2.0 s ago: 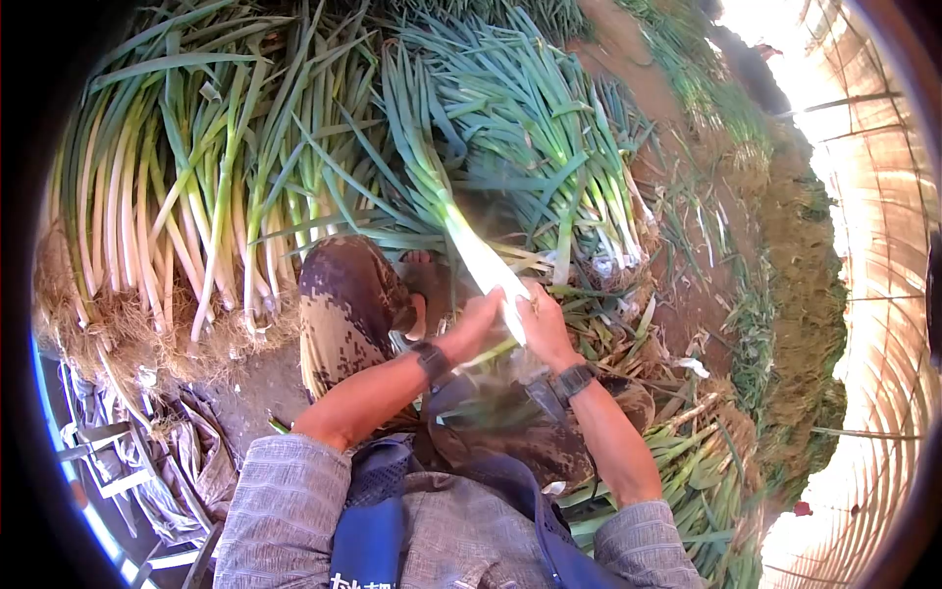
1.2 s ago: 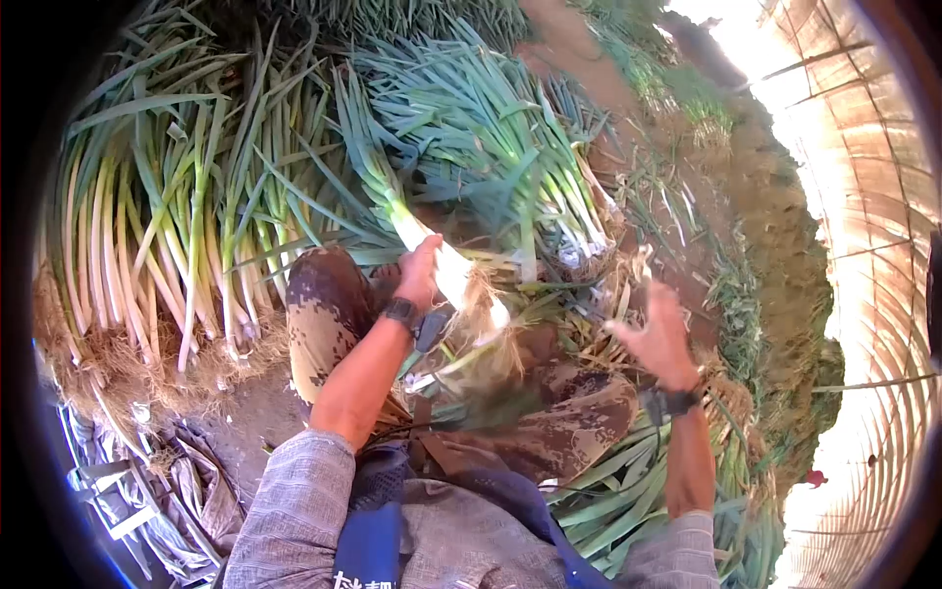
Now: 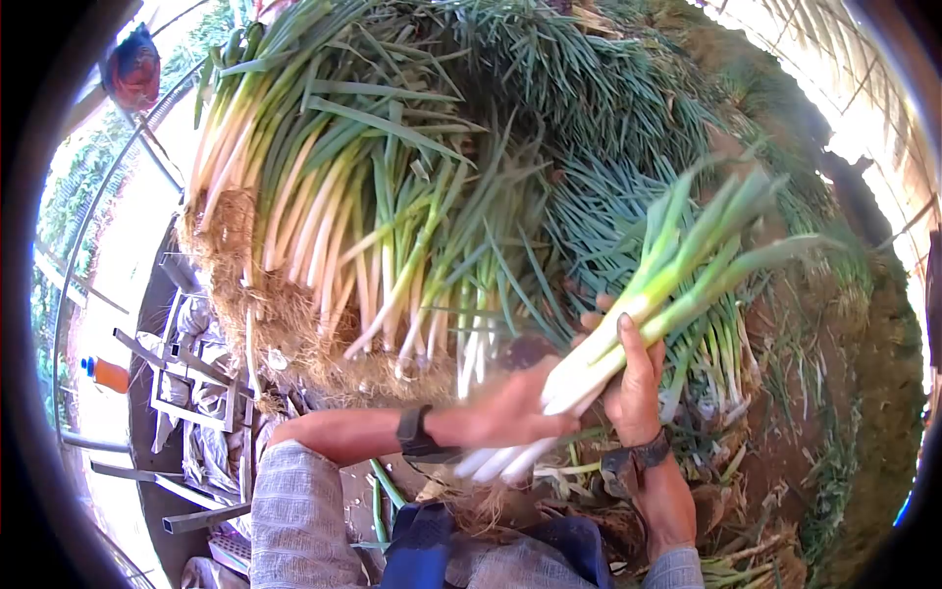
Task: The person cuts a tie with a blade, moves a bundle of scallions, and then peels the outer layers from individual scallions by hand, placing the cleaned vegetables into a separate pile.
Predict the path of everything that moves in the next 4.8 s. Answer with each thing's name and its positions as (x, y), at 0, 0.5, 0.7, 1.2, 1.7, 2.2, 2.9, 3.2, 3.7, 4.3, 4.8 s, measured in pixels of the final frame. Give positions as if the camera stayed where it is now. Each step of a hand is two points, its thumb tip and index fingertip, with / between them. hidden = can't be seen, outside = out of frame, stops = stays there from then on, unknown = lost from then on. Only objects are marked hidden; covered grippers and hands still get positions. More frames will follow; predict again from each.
bunch of white-stemmed scallions: (642, 302) (448, 208) (451, 220) (463, 218) (471, 221) stops
single thick scallion: (604, 461) (604, 461) (604, 461) (604, 461) (594, 474) (686, 377) (620, 294) (597, 256) (606, 301) (639, 298) (666, 320)
long-leaved scallions: hidden hidden (604, 375) (604, 375) (604, 375) (604, 375) (604, 375) (604, 375) (604, 375) (653, 388) (764, 318)
left hand: (571, 416)/(576, 370) (458, 239)/(435, 220) (455, 254)/(430, 231) (467, 260)/(441, 242) (523, 230)/(512, 230) (715, 372)/(701, 358) (649, 278)/(646, 301) (630, 232)/(628, 256) (641, 285)/(647, 303) (671, 285)/(670, 301) (696, 324)/(686, 334)
right hand: (623, 313)/(618, 286) (579, 349)/(584, 328) (616, 398)/(623, 385) (614, 458)/(622, 454) (605, 460)/(608, 466) (693, 365)/(696, 362) (637, 417)/(638, 408) (719, 473)/(726, 463) (629, 388)/(634, 376) (672, 408)/(677, 403) (757, 376)/(766, 371)

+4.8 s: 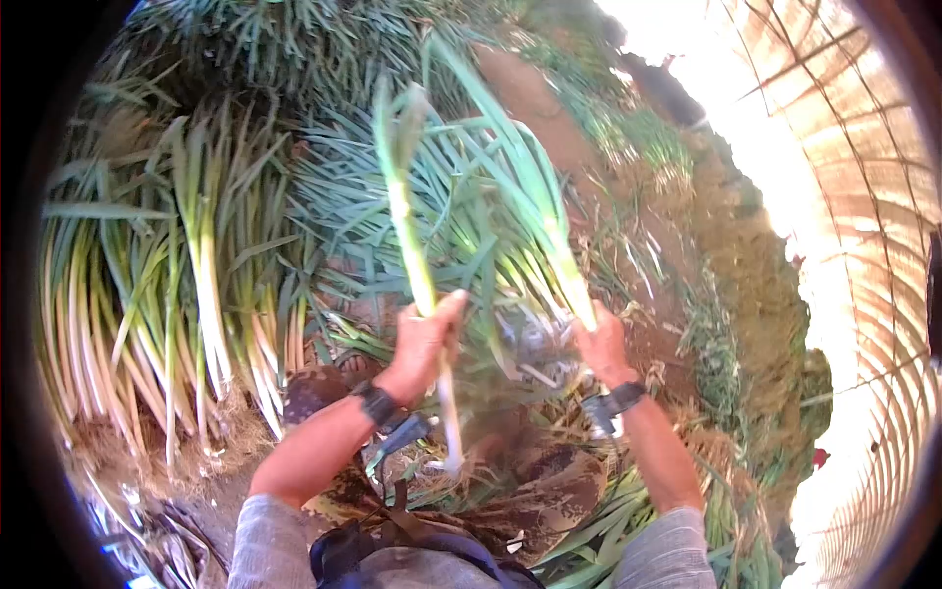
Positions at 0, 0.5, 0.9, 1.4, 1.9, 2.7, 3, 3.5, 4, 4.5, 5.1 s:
single thick scallion: (424, 294) (346, 267) (394, 290) (384, 278) (372, 274) (376, 293) (386, 289) (357, 242) (179, 276) (184, 278) (195, 248)
long-leaved scallions: (556, 250) (373, 258) (412, 283) (407, 271) (395, 269) (388, 289) (394, 288) (372, 238) (186, 275) (194, 278) (203, 252)
left hand: (459, 292)/(452, 307) (363, 236)/(361, 236) (409, 251)/(408, 253) (419, 258)/(408, 257) (403, 255)/(395, 254) (386, 255)/(389, 254) (426, 292)/(416, 288) (388, 234)/(384, 235) (200, 290)/(194, 289) (214, 299)/(195, 292) (375, 393)/(372, 372)
right hand: (571, 314)/(581, 302) (609, 415)/(618, 397) (488, 383)/(499, 348) (496, 369)/(501, 352) (542, 408)/(543, 382) (506, 445)/(511, 382) (412, 411)/(428, 374) (417, 409)/(417, 415) (440, 455)/(443, 446) (410, 514)/(402, 503) (389, 513)/(378, 511)

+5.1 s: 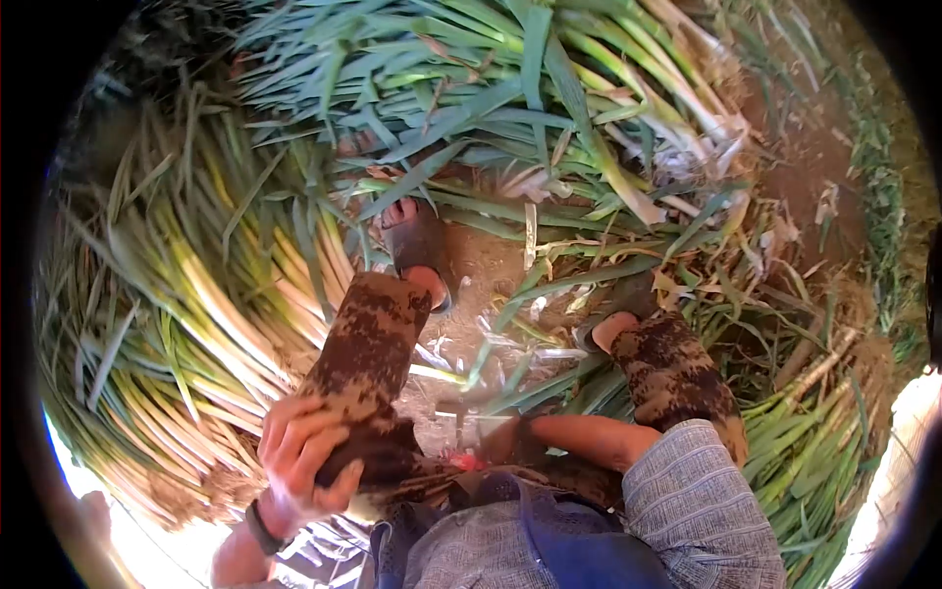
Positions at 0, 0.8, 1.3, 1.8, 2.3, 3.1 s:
left hand: (356, 457)/(340, 431) outside/(522, 574) outside unknown
right hand: (483, 452)/(474, 444) outside outside outside outside (643, 482)/(646, 461)

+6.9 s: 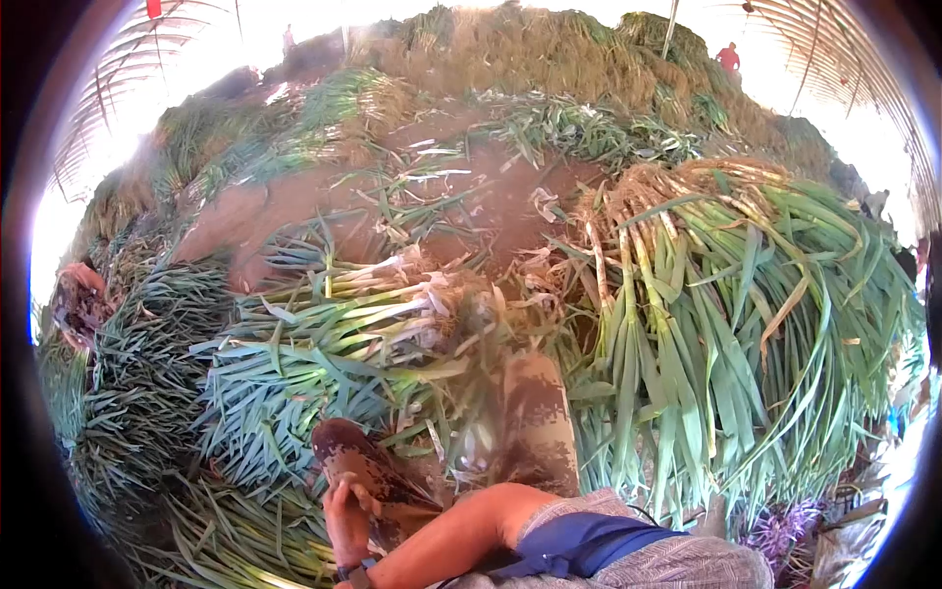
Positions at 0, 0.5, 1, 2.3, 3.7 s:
handful of unpeeled scallions: (353, 327) (353, 327) (353, 327) (343, 342) (341, 353)
single scallion with a bent leaf: hidden hidden hidden (364, 340) (364, 286)

